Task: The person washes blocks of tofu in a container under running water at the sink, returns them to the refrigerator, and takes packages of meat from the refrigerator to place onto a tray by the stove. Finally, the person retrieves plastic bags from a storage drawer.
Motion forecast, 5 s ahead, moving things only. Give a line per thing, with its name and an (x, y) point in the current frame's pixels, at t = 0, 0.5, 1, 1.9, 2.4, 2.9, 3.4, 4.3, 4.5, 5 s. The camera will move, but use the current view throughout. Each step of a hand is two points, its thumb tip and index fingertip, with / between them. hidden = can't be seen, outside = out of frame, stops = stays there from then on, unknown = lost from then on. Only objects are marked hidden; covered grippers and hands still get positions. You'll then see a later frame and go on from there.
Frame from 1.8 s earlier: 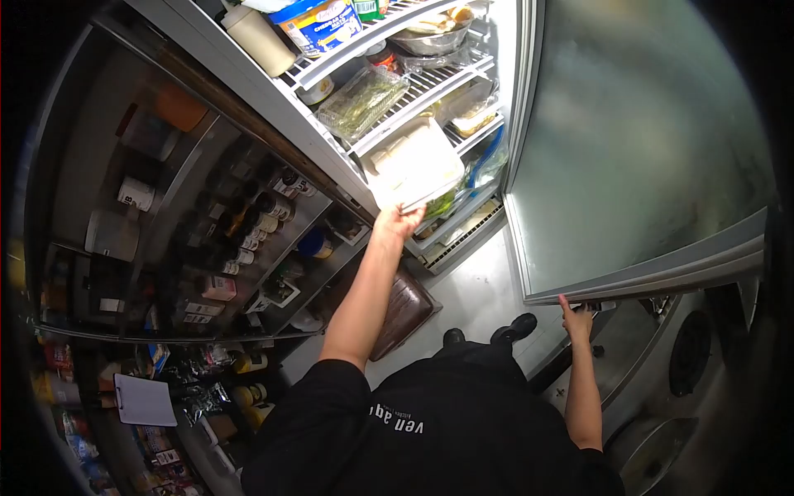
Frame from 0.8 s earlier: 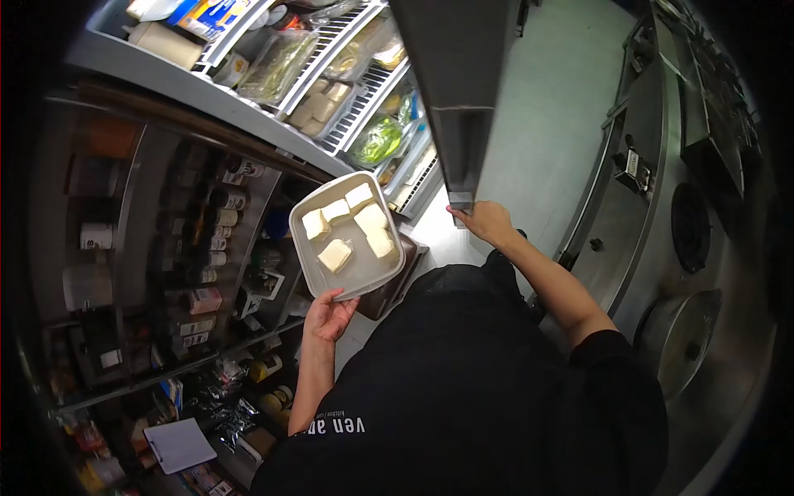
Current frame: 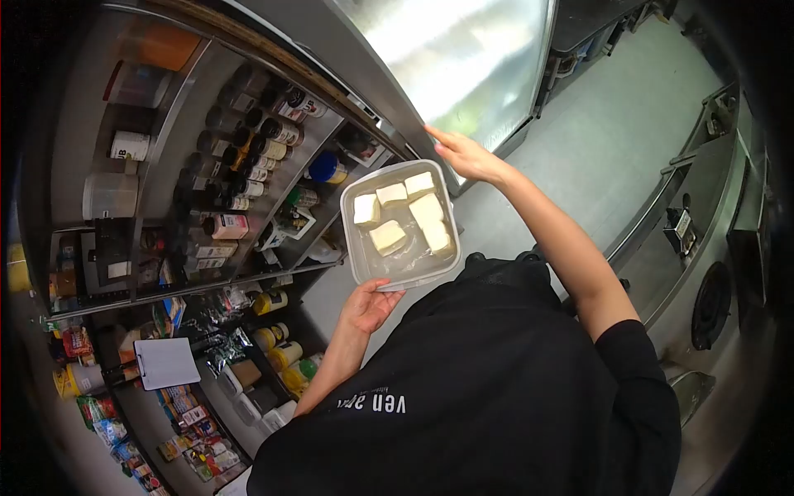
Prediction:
translucent plastic container: (399, 224) (504, 166) (626, 52) hidden hidden hidden hidden hidden hidden hidden
glass refrigerator door: (453, 68) (347, 3) (347, 3) hidden hidden hidden hidden hidden hidden hidden
white tofu block: (366, 210) (475, 135) (610, 25) hidden hidden hidden hidden hidden hidden hidden
white tofu block: (392, 195) (504, 133) (627, 34) hidden hidden hidden hidden hidden hidden hidden
white tofu block: (419, 185) (533, 136) (644, 47) hidden hidden hidden hidden hidden hidden hidden
white tofu block: (427, 211) (532, 162) (644, 61) hidden hidden hidden hidden hidden hidden hidden
white tofu block: (437, 236) (537, 190) (646, 80) hidden hidden hidden hidden hidden hidden hidden
white tofu block: (387, 237) (487, 175) (616, 50) hidden hidden hidden hidden hidden hidden hidden
left hand: (384, 279)/(390, 273) (481, 211)/(484, 208) (613, 62)/(611, 66) unknown
right hand: (435, 146)/(425, 124) (572, 160)/(561, 155) (669, 94)/(665, 97) unknown

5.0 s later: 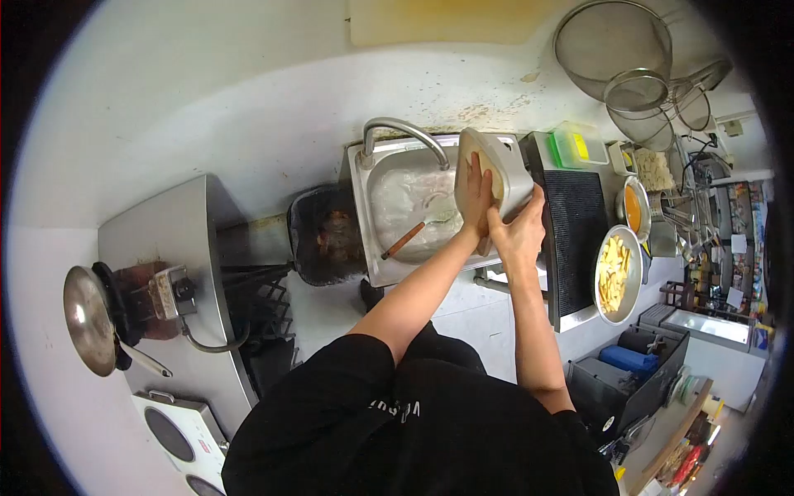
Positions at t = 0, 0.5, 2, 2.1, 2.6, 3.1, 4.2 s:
translucent plastic container: (494, 184) (469, 211) (433, 217) (432, 221) (399, 249) (416, 226) (426, 222)
white tofu block: hidden (459, 180) (410, 189) (409, 198) (373, 233) (394, 206) (402, 204)
white tofu block: hidden (473, 193) (432, 192) (431, 197) (394, 224) (409, 198) (433, 191)
white tofu block: hidden (490, 208) (454, 196) (453, 195) (418, 221) hidden hidden
white tofu block: hidden (477, 222) (446, 219) (445, 222) (413, 245) (430, 226) (447, 225)
white tofu block: hidden (455, 235) (431, 242) (435, 247) (410, 272) (421, 251) (440, 244)
white tofu block: hidden (436, 215) (406, 233) (410, 244) (384, 275) (396, 249) (414, 245)
left hand: (494, 180)/(478, 155) (441, 176)/(433, 166) (406, 203)/(398, 203) (412, 212)/(396, 208) (369, 245)/(367, 243) (383, 217)/(380, 213) (395, 218)/(397, 219)
right hand: (496, 207)/(538, 186) (501, 217)/(497, 216) (469, 206)/(456, 209) (464, 204)/(454, 206) (421, 180)/(420, 184) (419, 211)/(418, 194) (445, 168)/(422, 178)

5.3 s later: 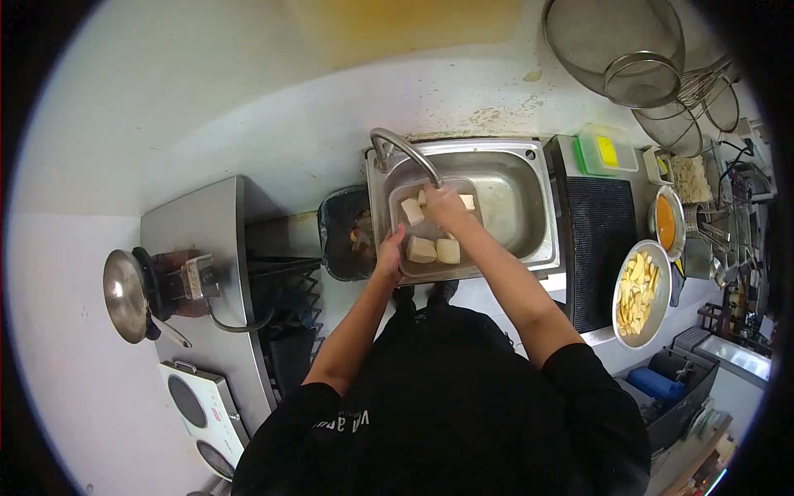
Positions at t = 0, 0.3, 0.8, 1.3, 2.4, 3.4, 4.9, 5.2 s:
white tofu block: (412, 211) (400, 213) (401, 213) (394, 211) (399, 211) (400, 210) hidden (432, 201)
white tofu block: (424, 198) (423, 216) (426, 212) (420, 209) (423, 212) (426, 208) hidden hidden
white tofu block: (466, 202) (463, 201) (444, 204) (437, 198) (437, 202) (441, 193) (467, 203) (472, 199)
white tofu block: (451, 231) (450, 231) (447, 230) (443, 227) (447, 231) (446, 227) (474, 223) hidden
right hand: (422, 207)/(427, 190) (416, 214)/(421, 198) (451, 208)/(444, 200) (437, 207)/(431, 192) (435, 186)/(425, 193) (433, 200)/(442, 185) (421, 228)/(417, 206) (428, 209)/(426, 196)

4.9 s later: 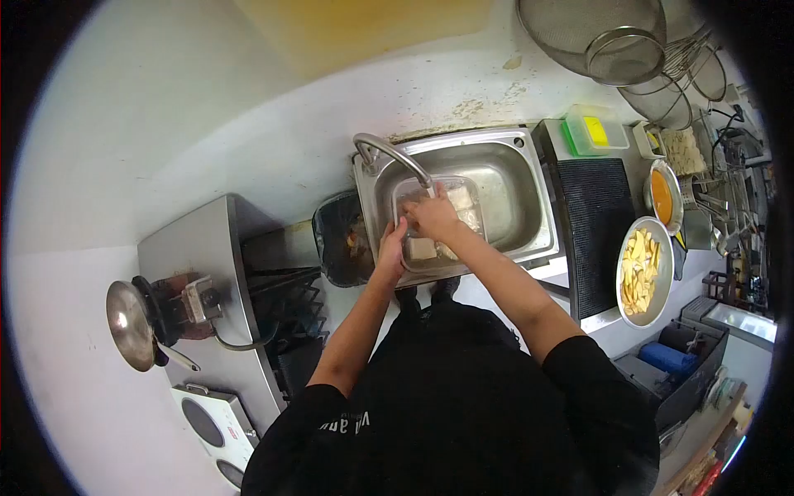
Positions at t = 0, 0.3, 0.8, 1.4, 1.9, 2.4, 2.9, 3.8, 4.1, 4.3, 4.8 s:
white tofu block: (459, 198) (464, 194) hidden hidden (460, 201) (446, 196) (442, 195) (443, 184) (444, 187) (444, 189) (450, 193)
white tofu block: (468, 218) hidden hidden hidden (469, 221) (456, 219) (444, 218) (424, 202) (414, 207) (401, 207) hidden
white tofu block: (448, 249) (450, 244) (449, 240) (452, 248) (449, 252) (443, 247) (437, 246) (444, 235) (447, 233) (444, 237) hidden
right hand: (415, 229)/(409, 206) (420, 209)/(417, 196) (437, 182)/(425, 186) (431, 195)/(425, 188) (412, 215)/(416, 197) (452, 215)/(458, 205) (437, 227)/(442, 216) (420, 185)/(416, 189) (407, 204)/(413, 191) (402, 218)/(404, 197) (413, 218)/(420, 197)

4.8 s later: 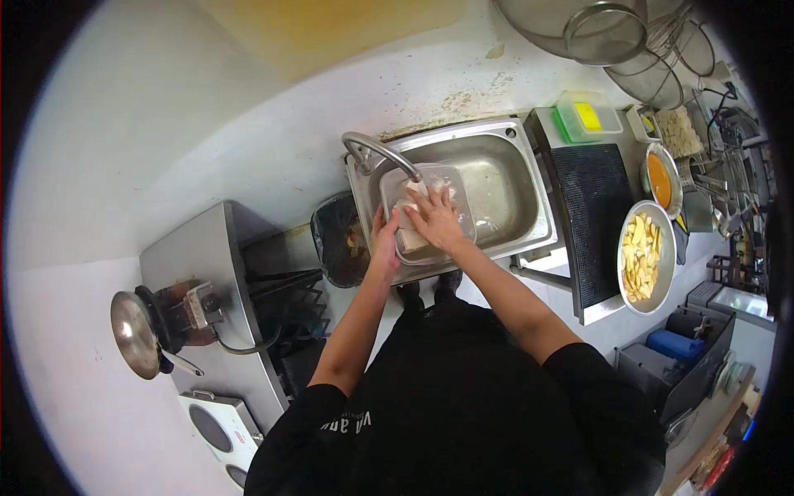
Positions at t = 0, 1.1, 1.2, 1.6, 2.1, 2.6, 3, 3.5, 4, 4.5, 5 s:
translucent plastic container: (428, 213) (431, 209) (426, 211) (410, 206) (418, 206) (415, 206) (405, 210) (396, 214) (393, 215) (387, 219) (385, 219)
white tofu block: (417, 190) (422, 189) (418, 191) (396, 188) (399, 187) (400, 189) (390, 194) (381, 197) (378, 200) (368, 204) (367, 204)
white tofu block: hidden (443, 210) (438, 213) (420, 207) (422, 207) (424, 207) (414, 210) (404, 215) (400, 218) (392, 220) (390, 220)
white tofu block: (443, 187) (443, 184) (441, 184) (421, 177) (427, 179) (424, 181) (412, 184) (405, 188) (402, 190) (394, 194) (391, 192)
white tofu block: hidden (423, 217) (418, 219) (402, 215) (398, 218) (402, 219) (392, 224) (384, 227) (380, 230) (371, 233) (370, 233)
white tofu block: hidden (463, 225) (458, 230) (455, 223) (450, 215) (442, 216) (428, 219) (419, 225) (416, 229) (417, 202) (427, 188)
white tofu block: (413, 239) (442, 238) (440, 241) (428, 233) (428, 233) (428, 233) (419, 236) (407, 241) (402, 246) (394, 247) (392, 248)
left hand: (393, 210)/(388, 205) (398, 216)/(408, 212) (394, 220)/(406, 216) (381, 218)/(396, 211) (383, 214)/(385, 209) (383, 215)/(390, 209) (373, 221)/(381, 215) (366, 222)/(365, 218) (363, 224)/(363, 219) (353, 229)/(356, 223) (349, 231)/(358, 225)
right hand: (406, 214)/(413, 192) (448, 198)/(445, 179) (450, 207)/(441, 185) (426, 214)/(428, 190) (398, 227)/(402, 208) (449, 219)/(446, 201) (433, 223)/(431, 201) (427, 240)/(425, 217) (423, 250)/(420, 230) (413, 188)/(405, 188) (429, 170)/(417, 181)

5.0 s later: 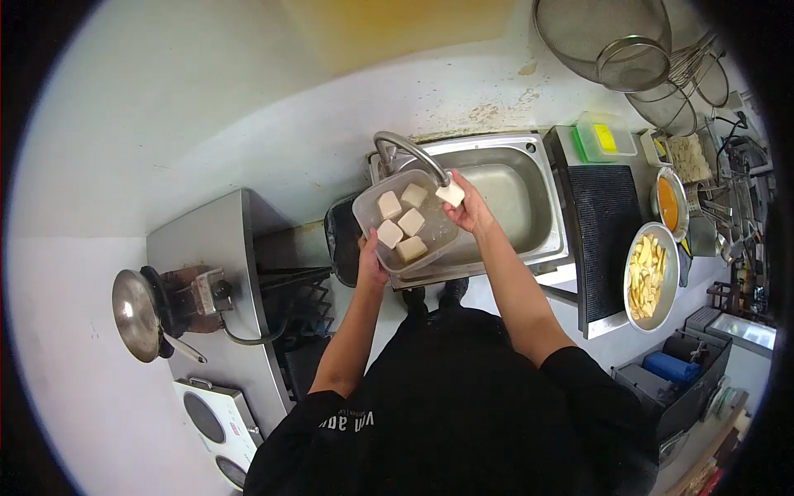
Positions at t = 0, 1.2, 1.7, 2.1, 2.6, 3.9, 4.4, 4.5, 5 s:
translucent plastic container: (406, 221) (405, 219) (411, 211) (415, 217) hidden (425, 218) (424, 216) stops
white tofu block: (390, 205) (389, 202) (395, 195) (402, 197) hidden (413, 196) stops
white tofu block: (411, 222) (410, 220) (416, 211) (417, 215) hidden (428, 217) (428, 216) (428, 216) (424, 210)
white tofu block: (414, 195) (414, 193) (420, 188) (426, 192) hidden hidden hidden hidden (431, 186)
white tofu block: (390, 233) (390, 232) (396, 225) (398, 229) hidden (408, 226) stops
white tofu block: (450, 193) (436, 234) (439, 218) (445, 219) hidden (451, 227) (452, 227) (452, 227) hidden
white tofu block: (411, 249) (412, 247) (412, 240) (418, 246) (419, 251) (438, 196) (441, 198) (443, 196) (437, 207)
right hand: (454, 176)/(442, 186) (422, 232)/(422, 223) (403, 241)/(422, 220) (416, 250)/(421, 236) (417, 246)/(420, 243) (434, 184)/(431, 180) (431, 184)/(432, 180) (435, 184)/(436, 180) (432, 223)/(439, 198)

